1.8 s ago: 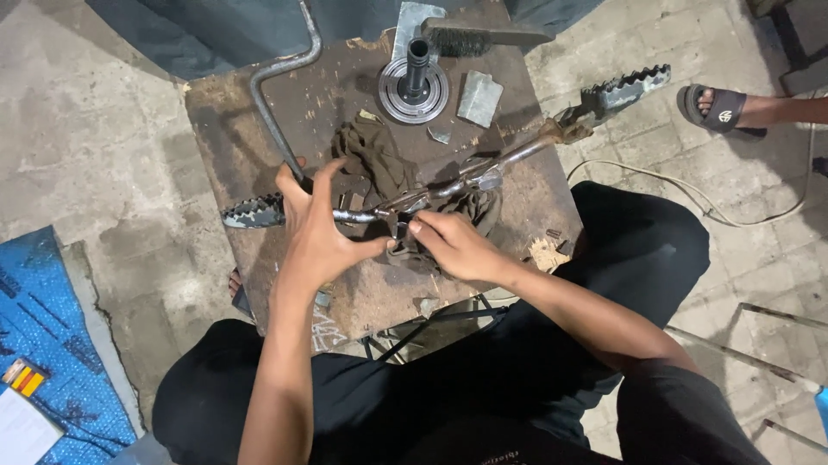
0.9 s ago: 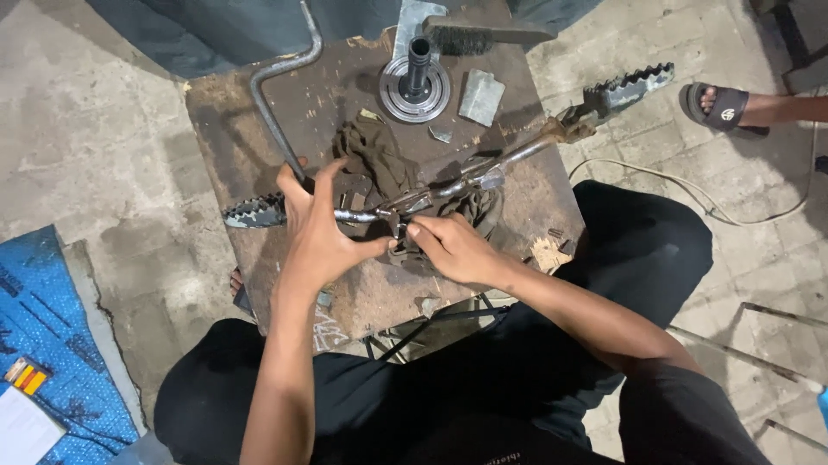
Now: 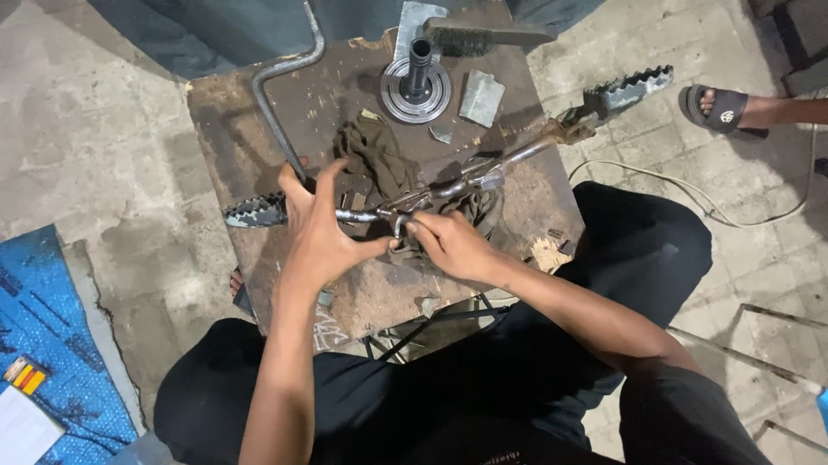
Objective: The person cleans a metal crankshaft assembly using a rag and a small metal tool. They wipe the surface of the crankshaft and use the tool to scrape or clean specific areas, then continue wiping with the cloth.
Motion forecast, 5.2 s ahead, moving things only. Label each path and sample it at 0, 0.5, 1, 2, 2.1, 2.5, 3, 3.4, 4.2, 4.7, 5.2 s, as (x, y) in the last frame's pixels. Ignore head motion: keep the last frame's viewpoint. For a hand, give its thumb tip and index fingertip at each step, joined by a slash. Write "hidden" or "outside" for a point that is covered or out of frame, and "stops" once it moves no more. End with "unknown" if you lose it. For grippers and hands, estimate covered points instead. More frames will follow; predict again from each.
right hand: (412, 229)/(424, 245) (413, 236)/(425, 253) (413, 231)/(421, 245) (409, 225)/(423, 242) (411, 230)/(421, 243) (415, 235)/(421, 248) (413, 237)/(421, 247) (414, 227)/(422, 239) (413, 231)/(423, 248) (414, 235)/(419, 241) (407, 218)/(392, 217)

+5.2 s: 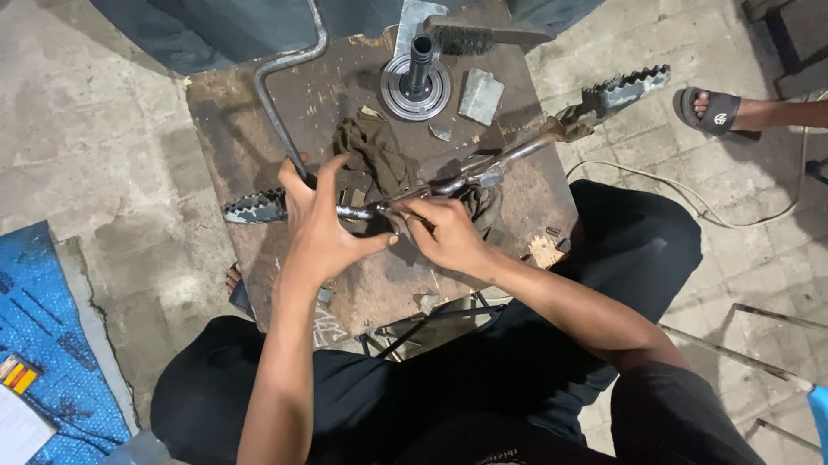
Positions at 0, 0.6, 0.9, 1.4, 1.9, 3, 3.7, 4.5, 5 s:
small folded piece of sandpaper: (400, 222) (402, 244) (415, 227) (398, 241) (412, 218) (404, 233) (403, 222) stops
right hand: (409, 215)/(393, 214) (413, 241)/(405, 241) (428, 213)/(420, 210) (402, 241)/(398, 240) (420, 217)/(417, 225) (413, 235)/(408, 238) (411, 220)/(409, 227) (413, 233)/(408, 239) (413, 225)/(411, 232)

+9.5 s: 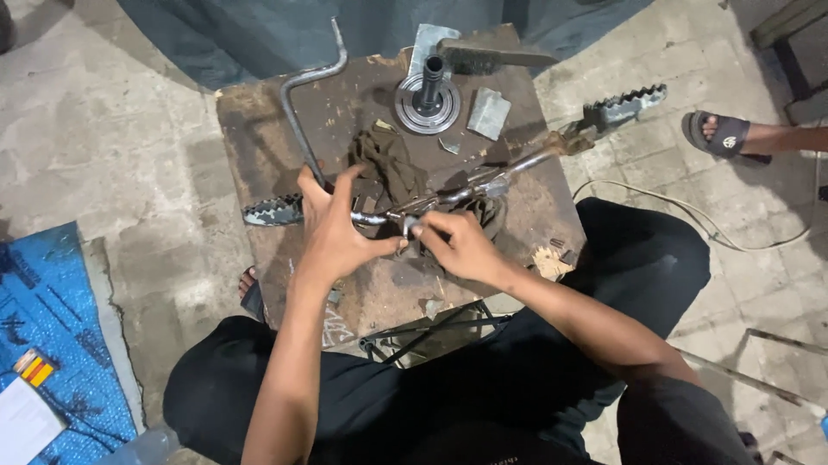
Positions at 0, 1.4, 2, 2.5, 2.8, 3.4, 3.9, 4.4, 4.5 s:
small folded piece of sandpaper: (413, 230) (409, 228) (406, 237) (418, 253) (423, 228) (423, 218) (417, 225) (416, 235) (416, 229)
right hand: (417, 230)/(421, 243) (418, 221)/(411, 219) (416, 247)/(399, 228) (422, 263)/(423, 259) (433, 228)/(428, 229) (423, 223)/(422, 215) (422, 227)/(424, 224) (416, 236)/(421, 236) (417, 228)/(422, 230)

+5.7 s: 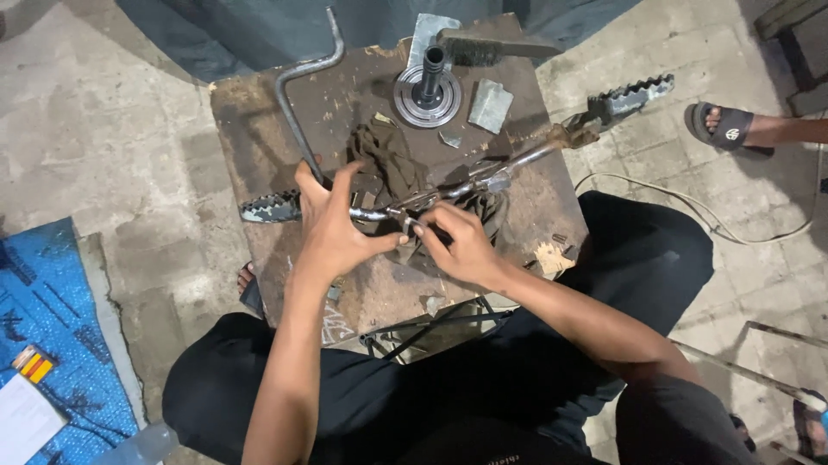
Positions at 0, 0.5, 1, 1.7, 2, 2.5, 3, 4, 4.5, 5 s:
small folded piece of sandpaper: (414, 226) (416, 224) (416, 224) (415, 226) (413, 221) (416, 229) (428, 231) (421, 238) (418, 239) (430, 241)
right hand: (421, 225)/(422, 230) (422, 222)/(424, 227) (423, 223)/(427, 228) (423, 224)/(426, 232) (420, 221)/(424, 227) (422, 228)/(426, 237) (421, 232)/(429, 232) (433, 234)/(417, 222) (424, 240)/(412, 226) (430, 255)/(428, 242)

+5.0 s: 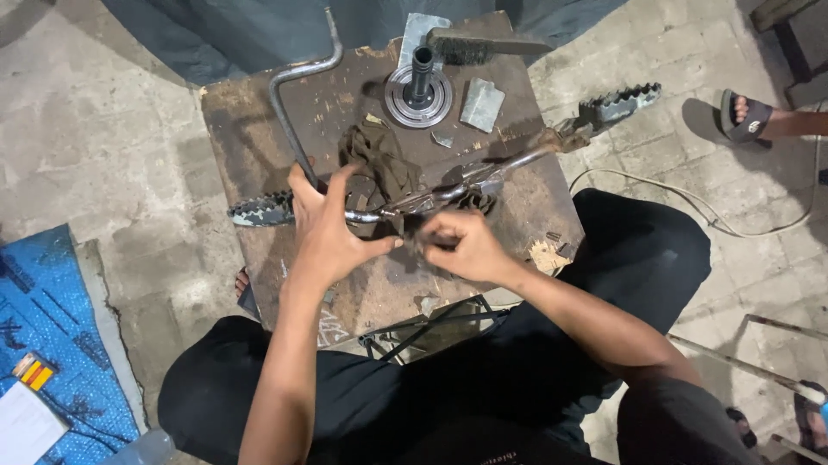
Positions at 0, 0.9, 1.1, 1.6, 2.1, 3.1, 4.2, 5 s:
metal footpeg bar assembly with bent lever: (446, 194) (442, 198) (441, 198) (433, 202) (434, 199) (433, 197) (433, 194) (428, 193)
small folded piece of sandpaper: (424, 238) (422, 245) (430, 231) (442, 210) (439, 207) (441, 204) (436, 205) (414, 215)
left hand: (396, 247)/(355, 168) (393, 245)/(368, 175) (394, 233)/(371, 176) (405, 242)/(377, 182) (396, 221)/(383, 207) (384, 212)/(377, 211) (378, 208)/(373, 203) (362, 214)/(375, 204)
right hand: (425, 252)/(423, 239) (413, 255)/(413, 246) (422, 238)/(424, 224) (431, 211)/(430, 206) (436, 206)/(431, 202) (450, 219)/(440, 206) (435, 217)/(430, 204) (423, 229)/(418, 225)

